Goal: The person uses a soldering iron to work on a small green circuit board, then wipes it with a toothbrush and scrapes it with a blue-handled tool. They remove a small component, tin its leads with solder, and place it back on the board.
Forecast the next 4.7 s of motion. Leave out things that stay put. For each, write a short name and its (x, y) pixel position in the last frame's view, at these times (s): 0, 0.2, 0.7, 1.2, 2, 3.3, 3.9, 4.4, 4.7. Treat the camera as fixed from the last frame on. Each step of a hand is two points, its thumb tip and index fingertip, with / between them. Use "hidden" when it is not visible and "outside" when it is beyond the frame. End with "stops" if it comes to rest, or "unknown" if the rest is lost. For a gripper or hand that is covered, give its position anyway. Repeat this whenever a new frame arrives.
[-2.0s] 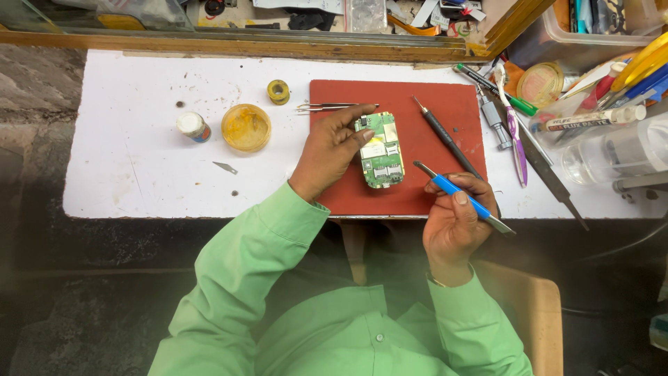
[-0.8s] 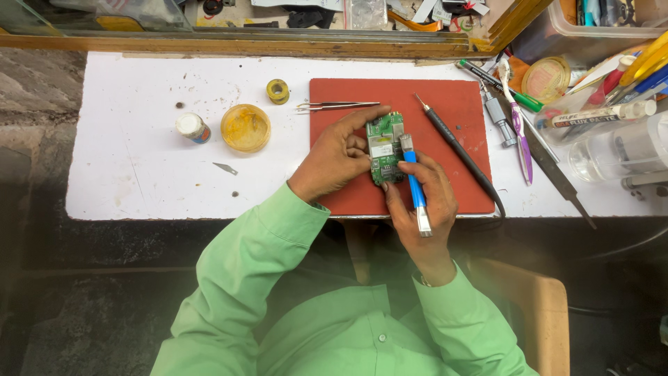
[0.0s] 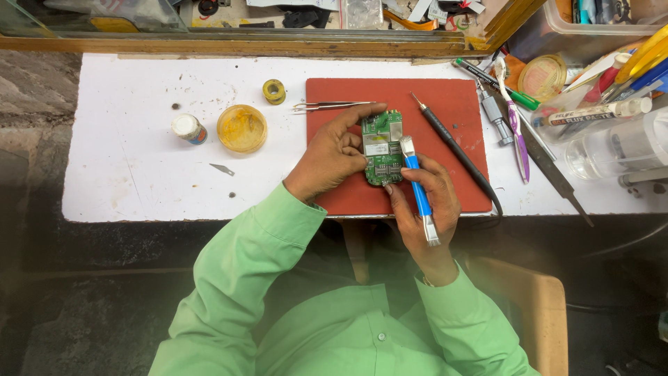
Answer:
blue-handled scraper: (419, 189) (418, 189) (416, 190) (417, 191) (420, 191) (417, 191) (424, 189) (538, 153) (535, 122)
left hand: (368, 164)/(383, 106) (369, 164)/(384, 107) (366, 166)/(383, 106) (368, 166)/(385, 106) (366, 167)/(386, 104) (365, 167)/(383, 105) (364, 160)/(383, 112) (377, 158)/(381, 110) (380, 157)/(381, 114)
right hand: (389, 188)/(406, 172) (388, 188)/(406, 171) (387, 188)/(404, 171) (389, 187)/(404, 172) (390, 186)/(406, 171) (387, 187)/(405, 172) (400, 188)/(414, 169) (547, 149)/(547, 144) (533, 125)/(540, 113)

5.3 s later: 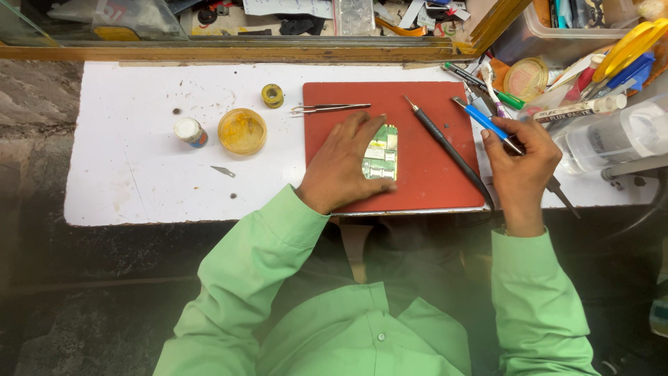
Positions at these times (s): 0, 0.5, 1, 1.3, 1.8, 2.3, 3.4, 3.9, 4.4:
green circuit board: (380, 154) (350, 151) (294, 159) stops
tiny silver component: (446, 125) (446, 125) (448, 128) (450, 129) (452, 131) (396, 164) (382, 172) (385, 160) (386, 159)
left hand: (390, 189)/(380, 116) (364, 190)/(352, 116) (314, 191)/(289, 128) (315, 189)/(288, 128) (316, 190)/(289, 130) (388, 169)/(386, 162) (379, 169)/(375, 170) (364, 164)/(364, 156) (363, 164)/(364, 157)
right hand: (487, 133)/(497, 122) (473, 137)/(477, 128) (450, 127)/(450, 121) (452, 125)/(453, 120) (451, 132)/(449, 131) (405, 163)/(400, 163) (388, 175)/(386, 167) (389, 161)/(390, 153) (390, 166)/(388, 154)

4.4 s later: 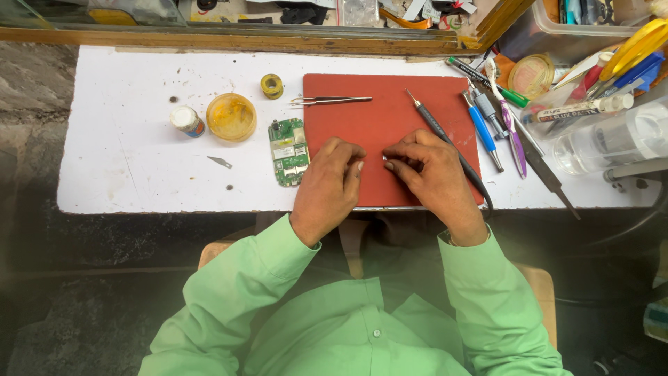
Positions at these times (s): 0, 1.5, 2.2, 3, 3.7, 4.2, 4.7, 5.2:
curved metal tweezers: (332, 100) (332, 100) (332, 100) (332, 100) (331, 103) (332, 106) (435, 178) (423, 170)
left hand: (360, 162)/(361, 154) (337, 259)/(335, 249) (357, 250)/(354, 245) (349, 253)/(347, 249) (340, 247)/(334, 244) (338, 248)/(335, 246) (369, 256)/(370, 251) (379, 157)/(369, 158)
right hand: (388, 164)/(386, 152) (526, 200)/(531, 191) (516, 174)/(523, 160) (458, 174)/(461, 163) (341, 100)/(344, 99) (333, 109)/(336, 100) (431, 181)/(436, 168) (427, 175)/(428, 164)

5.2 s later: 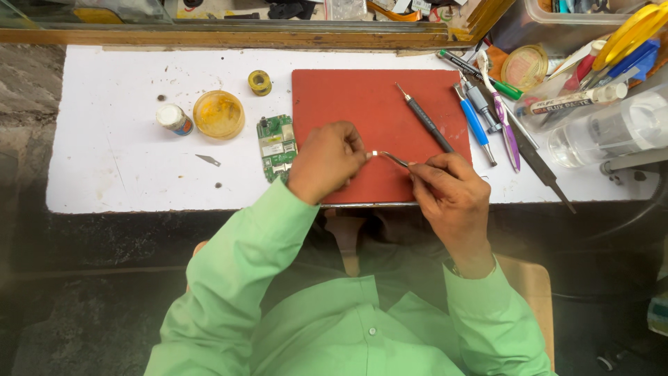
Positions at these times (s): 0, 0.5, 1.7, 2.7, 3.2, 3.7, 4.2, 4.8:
right hand: (416, 173)/(416, 162) (418, 178)/(413, 171) (415, 175)/(414, 168) (419, 172)/(417, 165) (419, 173)/(418, 167) (427, 166)/(426, 156) (419, 166)/(417, 156) (412, 167)/(411, 156)

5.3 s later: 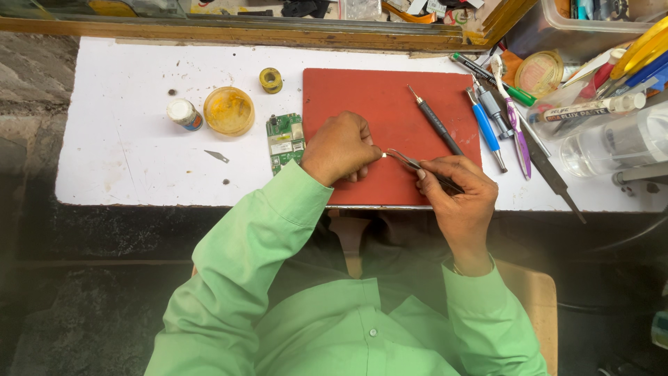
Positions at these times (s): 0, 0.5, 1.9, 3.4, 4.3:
curved metal tweezers: (423, 170) (422, 171) (422, 168) (421, 134) (334, 93)
left hand: (374, 151)/(365, 154) (374, 152)/(365, 154) (373, 151)/(365, 153) (366, 162)/(366, 158) (311, 217)/(316, 211)
right hand: (421, 171)/(422, 161) (421, 173)/(422, 164) (420, 171)/(424, 164) (427, 149)/(429, 129) (397, 111)/(411, 100)

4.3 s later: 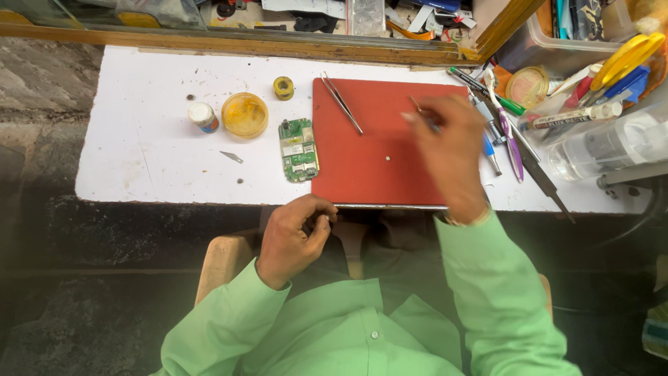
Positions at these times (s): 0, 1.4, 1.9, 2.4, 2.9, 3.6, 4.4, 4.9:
black soldering iron: (430, 122) (488, 204) (504, 189) (480, 174) (482, 173) (474, 179) (474, 180) (480, 177)
left hand: (325, 216)/(331, 210) (470, 209)/(469, 214) (383, 159)/(371, 165) (382, 156)/(370, 159) stops
right hand: (406, 118)/(419, 108) (458, 262)/(483, 215) (488, 196)/(478, 182) (440, 176)/(442, 162) (440, 178)/(442, 165) (428, 181)/(430, 170) (429, 183)/(430, 171) (434, 180)/(436, 168)

